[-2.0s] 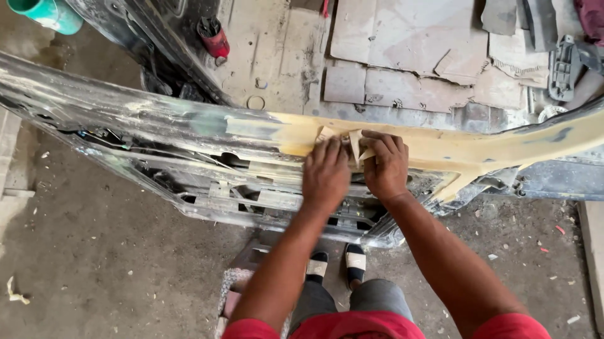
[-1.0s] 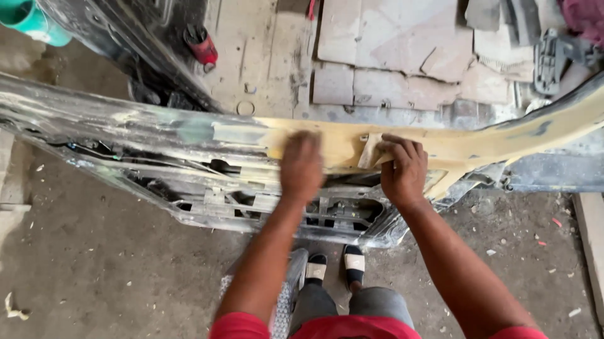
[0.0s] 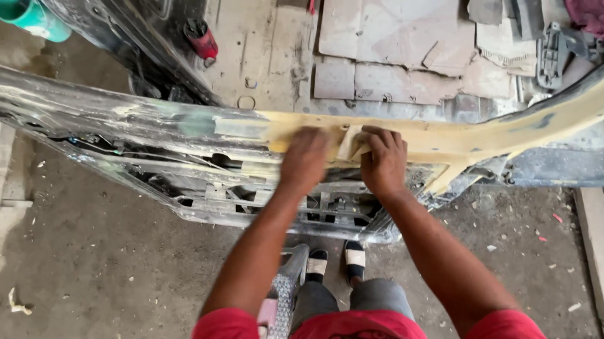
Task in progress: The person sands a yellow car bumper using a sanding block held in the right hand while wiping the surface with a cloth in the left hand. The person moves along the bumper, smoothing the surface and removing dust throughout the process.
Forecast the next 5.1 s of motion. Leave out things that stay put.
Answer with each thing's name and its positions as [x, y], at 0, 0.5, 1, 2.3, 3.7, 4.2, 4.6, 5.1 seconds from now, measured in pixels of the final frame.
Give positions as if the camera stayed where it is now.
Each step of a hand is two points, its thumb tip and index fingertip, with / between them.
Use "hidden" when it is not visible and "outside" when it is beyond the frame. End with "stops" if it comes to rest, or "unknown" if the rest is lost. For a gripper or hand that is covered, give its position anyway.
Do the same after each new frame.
folded reddish sandpaper: [313, 137] [275, 131] [328, 138] [321, 140] [328, 139] [333, 142] [352, 142] [377, 131]
crumpled beige cloth: [354, 143] [381, 140] [415, 127] [417, 136] [415, 137] [375, 138] [381, 139] [414, 136]
left hand: [315, 146]/[324, 133] [294, 147]/[304, 131] [331, 148]/[330, 136] [325, 149]/[324, 136] [327, 150]/[337, 135] [337, 156]/[346, 142] [355, 155]/[357, 141] [385, 150]/[387, 135]
right hand: [367, 149]/[360, 136] [395, 144]/[387, 131] [435, 142]/[425, 121] [436, 147]/[427, 127] [427, 142]/[421, 129] [394, 147]/[383, 131] [394, 150]/[385, 133] [421, 143]/[419, 128]

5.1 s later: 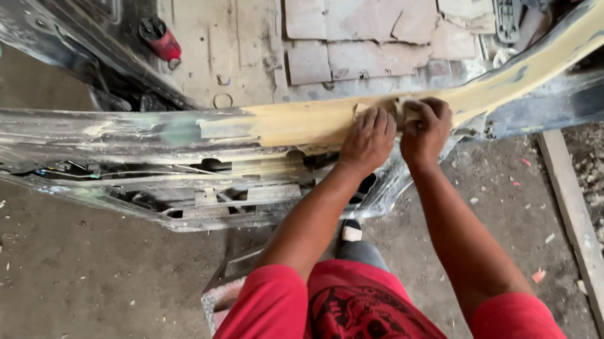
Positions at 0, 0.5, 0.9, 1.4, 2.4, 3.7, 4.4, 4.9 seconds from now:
folded reddish sandpaper: [370, 114] [356, 123] [301, 127] [337, 124] [179, 189] [228, 126] [257, 124] [302, 106]
crumpled beige cloth: [407, 113] [402, 117] [427, 114] [426, 112] [335, 126] [394, 121] [386, 110] [319, 122]
left hand: [380, 132]/[380, 116] [359, 133]/[363, 116] [307, 139]/[313, 122] [338, 134]/[345, 118] [182, 191]/[178, 176] [230, 131]/[229, 112] [255, 130]/[257, 111] [299, 114]/[303, 97]
right hand: [414, 118]/[410, 104] [417, 125]/[407, 111] [434, 116]/[432, 107] [435, 117]/[432, 105] [339, 133]/[331, 122] [399, 119]/[391, 124] [394, 113]/[391, 116] [328, 123]/[325, 121]

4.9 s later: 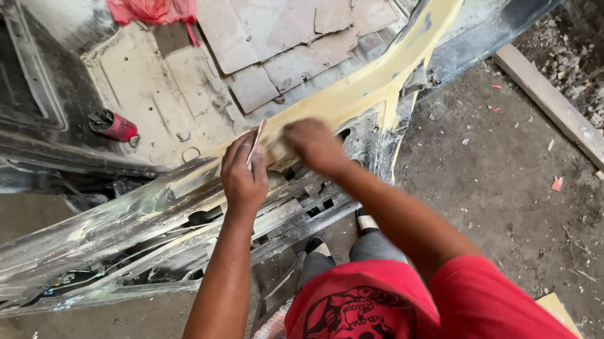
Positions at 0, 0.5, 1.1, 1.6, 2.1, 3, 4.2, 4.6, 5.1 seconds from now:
folded reddish sandpaper: [257, 140] [269, 145] [308, 140] [351, 110] [344, 114] [355, 102] [229, 178] [349, 105] [307, 144]
crumpled beige cloth: [281, 144] [359, 92] [392, 90] [406, 80] [404, 83] [381, 88] [373, 96] stops
left hand: [257, 148]/[254, 132] [269, 150]/[267, 137] [309, 150]/[312, 135] [357, 118]/[354, 103] [346, 121]/[347, 111] [367, 117]/[365, 106] [241, 187]/[236, 170] [366, 123]/[362, 118] [310, 152]/[305, 135]
right hand: [291, 142]/[287, 141] [369, 93]/[361, 105] [402, 87]/[393, 87] [418, 80]/[406, 79] [421, 81]/[407, 80] [396, 92]/[385, 84] [389, 97]/[375, 91] stops

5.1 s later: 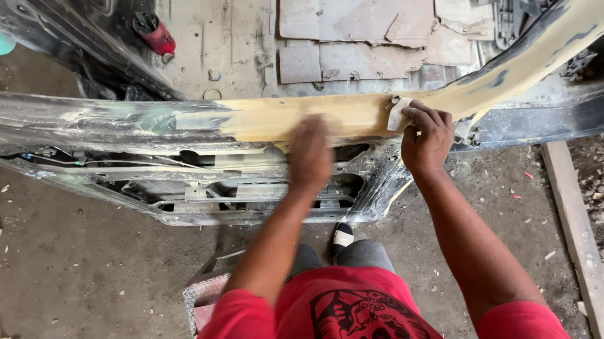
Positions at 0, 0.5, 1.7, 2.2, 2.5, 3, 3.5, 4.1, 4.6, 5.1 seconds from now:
folded reddish sandpaper: [321, 126] [236, 123] [252, 130] [328, 127] [256, 130] [223, 131] [305, 133] [294, 128] [345, 122] [354, 119]
crumpled beige cloth: [399, 113] [401, 116] [374, 119] [376, 118] stops
left hand: [320, 135]/[324, 117] [243, 144]/[242, 123] [266, 140]/[258, 118] [326, 142]/[331, 121] [268, 142]/[267, 122] [231, 150]/[231, 129] [305, 146]/[312, 126] [298, 142]/[303, 119] [345, 138]/[351, 118] [358, 140]/[363, 129]
right hand: [414, 119]/[405, 110] [417, 124]/[408, 111] [389, 130]/[377, 116] [393, 128]/[381, 113] stops

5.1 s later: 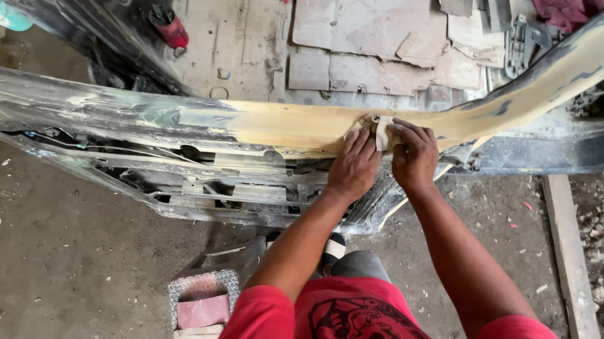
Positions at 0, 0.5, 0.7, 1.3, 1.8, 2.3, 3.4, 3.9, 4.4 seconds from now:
folded reddish sandpaper: [362, 130] [337, 128] [345, 136] [329, 133] [354, 138] [363, 132] [353, 133] [321, 142] [168, 117]
crumpled beige cloth: [387, 133] [383, 130] [384, 131] [385, 127] [387, 131] [390, 133] [386, 131] [400, 133] [261, 123]
left hand: [364, 151]/[370, 140] [342, 142]/[347, 127] [348, 149]/[353, 135] [334, 146]/[340, 129] [366, 160]/[368, 156] [375, 159]/[378, 151] [368, 151]/[370, 140] [321, 159]/[323, 139] [168, 140]/[165, 124]
right hand: [402, 142]/[391, 127] [400, 142]/[389, 125] [398, 141]/[389, 124] [403, 140]/[392, 122] [406, 139]/[396, 122] [408, 144]/[395, 123] [404, 143]/[394, 125] [416, 140]/[408, 127] [259, 138]/[268, 119]

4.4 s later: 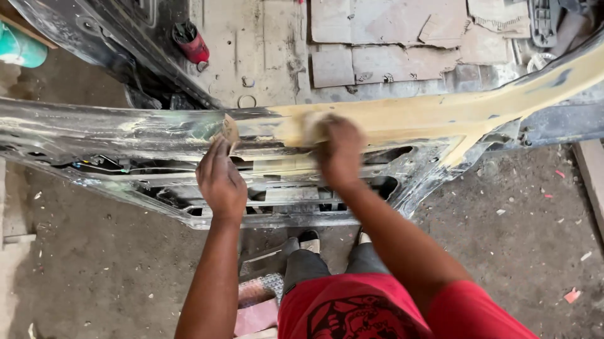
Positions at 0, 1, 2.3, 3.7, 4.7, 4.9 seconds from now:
folded reddish sandpaper: [229, 134] [238, 120] [351, 147] [371, 127] [352, 128] [436, 122]
crumpled beige cloth: [314, 130] [268, 142] [335, 175] [310, 95] [327, 95] [326, 95]
left hand: [230, 155]/[227, 140] [235, 131]/[237, 118] [339, 159]/[342, 157] [316, 89]/[309, 80] [332, 88]/[328, 81] [330, 92]/[325, 85]
right hand: [313, 145]/[321, 126] [284, 140]/[273, 138] [351, 151]/[344, 151] [376, 130]/[365, 121] [349, 133]/[339, 118] [428, 125]/[424, 118]

